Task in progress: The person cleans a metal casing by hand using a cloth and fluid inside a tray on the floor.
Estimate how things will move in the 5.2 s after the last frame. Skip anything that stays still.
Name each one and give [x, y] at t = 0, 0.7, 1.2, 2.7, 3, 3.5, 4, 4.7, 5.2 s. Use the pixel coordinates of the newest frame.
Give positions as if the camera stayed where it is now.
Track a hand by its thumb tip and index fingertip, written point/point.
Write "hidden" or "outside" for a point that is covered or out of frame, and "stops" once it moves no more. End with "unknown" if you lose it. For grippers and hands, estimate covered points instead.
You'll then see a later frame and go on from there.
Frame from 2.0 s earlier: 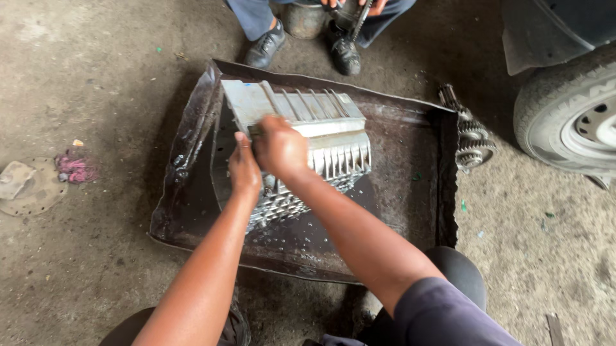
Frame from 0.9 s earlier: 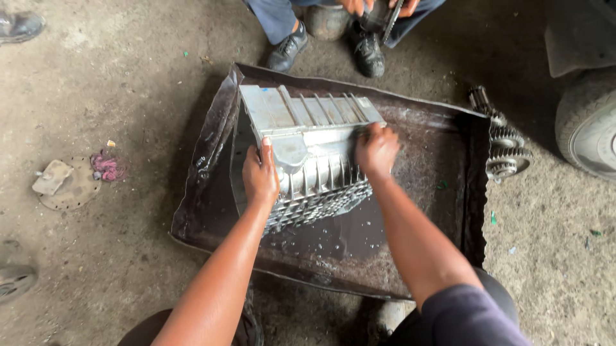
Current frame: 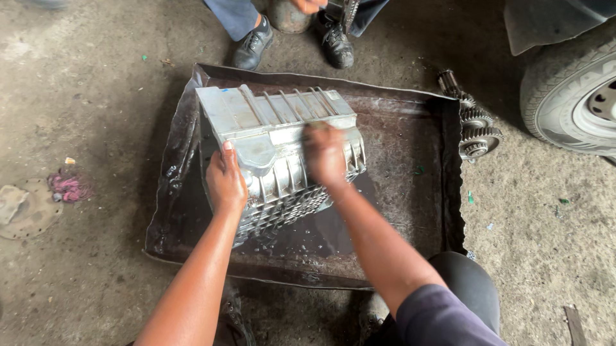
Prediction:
dark olive cleaning cloth: [310, 139] [323, 142] [297, 138] [344, 136] [330, 168] [327, 157] [321, 151] [333, 172] [331, 168]
left hand: [229, 141]/[233, 151] [224, 140]/[233, 155] [225, 138]/[233, 154] [220, 139]/[229, 153] [224, 134]/[230, 160] [226, 133]/[230, 153] [223, 134]/[229, 154] [225, 135]/[228, 156] [217, 129]/[223, 156]
right hand: [313, 140]/[310, 127] [325, 134]/[323, 129] [300, 143]/[297, 141] [352, 128]/[358, 128] [331, 175]/[336, 165] [331, 158]/[332, 151] [328, 146]/[331, 142] [334, 180]/[334, 172] [332, 172]/[330, 159]

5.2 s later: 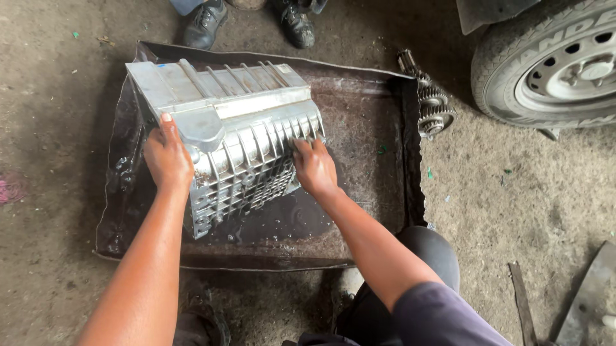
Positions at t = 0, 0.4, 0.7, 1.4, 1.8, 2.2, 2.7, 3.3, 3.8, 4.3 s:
dark olive cleaning cloth: [296, 150] [288, 123] [294, 146] [289, 140] [312, 165] [307, 151] [301, 157] [299, 159] [300, 164] [292, 171]
left hand: [167, 112]/[178, 142] [178, 118]/[184, 142] [176, 117]/[184, 142] [172, 114]/[178, 138] [172, 114]/[180, 139] [169, 116]/[181, 142] [186, 123]/[172, 145] stops
right hand: [298, 154]/[296, 141] [295, 116]/[295, 110] [302, 147]/[299, 141] [299, 142]/[297, 134] [314, 150]/[310, 144] [306, 149]/[310, 142] [296, 164]/[299, 144] [297, 168]/[301, 143] [301, 180]/[302, 144] [292, 186]/[303, 145]

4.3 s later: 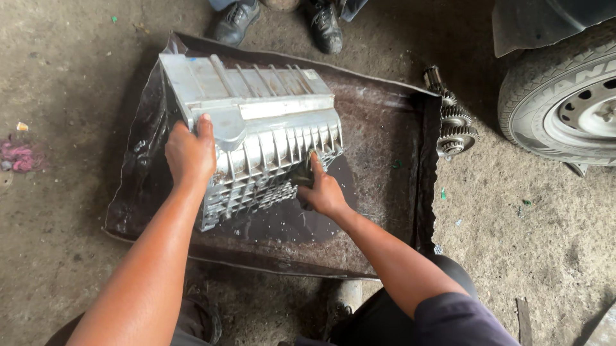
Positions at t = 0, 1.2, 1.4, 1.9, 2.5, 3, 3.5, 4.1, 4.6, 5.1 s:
dark olive cleaning cloth: [303, 175] [303, 178] [302, 176] [308, 167] [292, 183] [289, 174] [292, 171] [288, 178] [296, 175] [295, 169]
right hand: [302, 189]/[317, 151] [300, 191]/[322, 155] [297, 188]/[322, 151] [308, 178]/[318, 149] [293, 202]/[301, 157] [290, 193]/[301, 151] [293, 187]/[302, 152] [295, 193]/[301, 155] [298, 193]/[300, 153] [297, 179]/[300, 151]

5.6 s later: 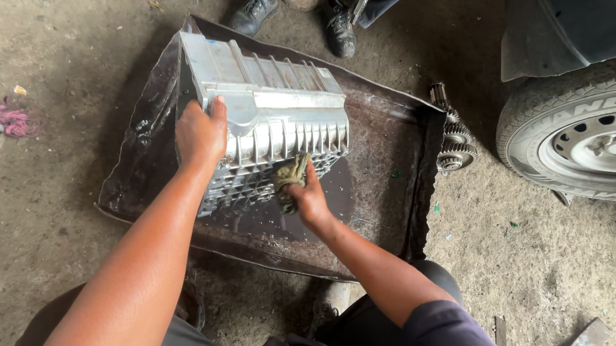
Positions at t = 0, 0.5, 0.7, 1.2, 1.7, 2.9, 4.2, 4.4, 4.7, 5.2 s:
dark olive cleaning cloth: [290, 178] [295, 162] [284, 174] [295, 161] [291, 168] [289, 224] [271, 162] [269, 158] [269, 147] [265, 134]
right hand: [288, 189]/[304, 154] [304, 176]/[301, 148] [287, 194]/[300, 156] [312, 179]/[302, 152] [305, 182]/[298, 157] [296, 227]/[298, 224] [274, 164]/[270, 157] [275, 149]/[272, 139] [266, 157]/[267, 142] [274, 135]/[271, 124]

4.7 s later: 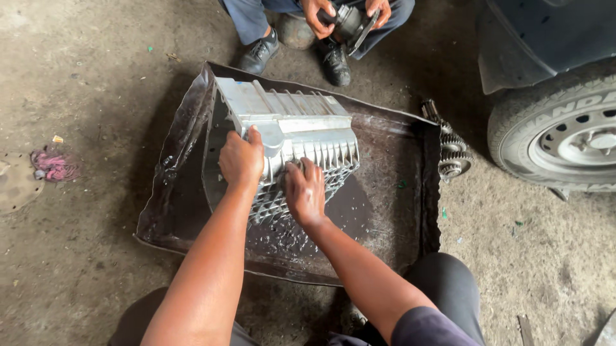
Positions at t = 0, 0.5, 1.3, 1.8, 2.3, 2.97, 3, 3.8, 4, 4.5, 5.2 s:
dark olive cleaning cloth: [292, 170] [286, 160] [282, 195] [292, 181] [304, 166] [295, 178] [296, 178] [293, 150] [297, 168] [297, 179] [281, 155]
right hand: [289, 179]/[290, 165] [294, 160]/[291, 151] [293, 176]/[292, 171] [291, 179]/[290, 170] [305, 154]/[309, 147] [291, 187]/[294, 170] [292, 186]/[294, 171] [294, 160]/[290, 146] [294, 173]/[292, 161] [292, 180]/[295, 172] [285, 159]/[284, 149]

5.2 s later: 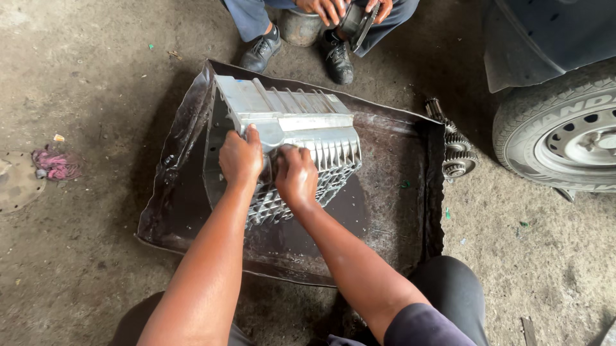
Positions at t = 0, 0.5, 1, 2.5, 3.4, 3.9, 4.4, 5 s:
dark olive cleaning cloth: [279, 156] [279, 157] [280, 172] [278, 179] [282, 175] [280, 178] [281, 179] [285, 176]
right hand: [283, 160]/[282, 150] [281, 158]/[284, 151] [279, 172]/[282, 167] [277, 183]/[279, 174] [285, 182]/[283, 171] [286, 182]/[283, 173] [281, 181]/[282, 173] [285, 177]/[287, 170]

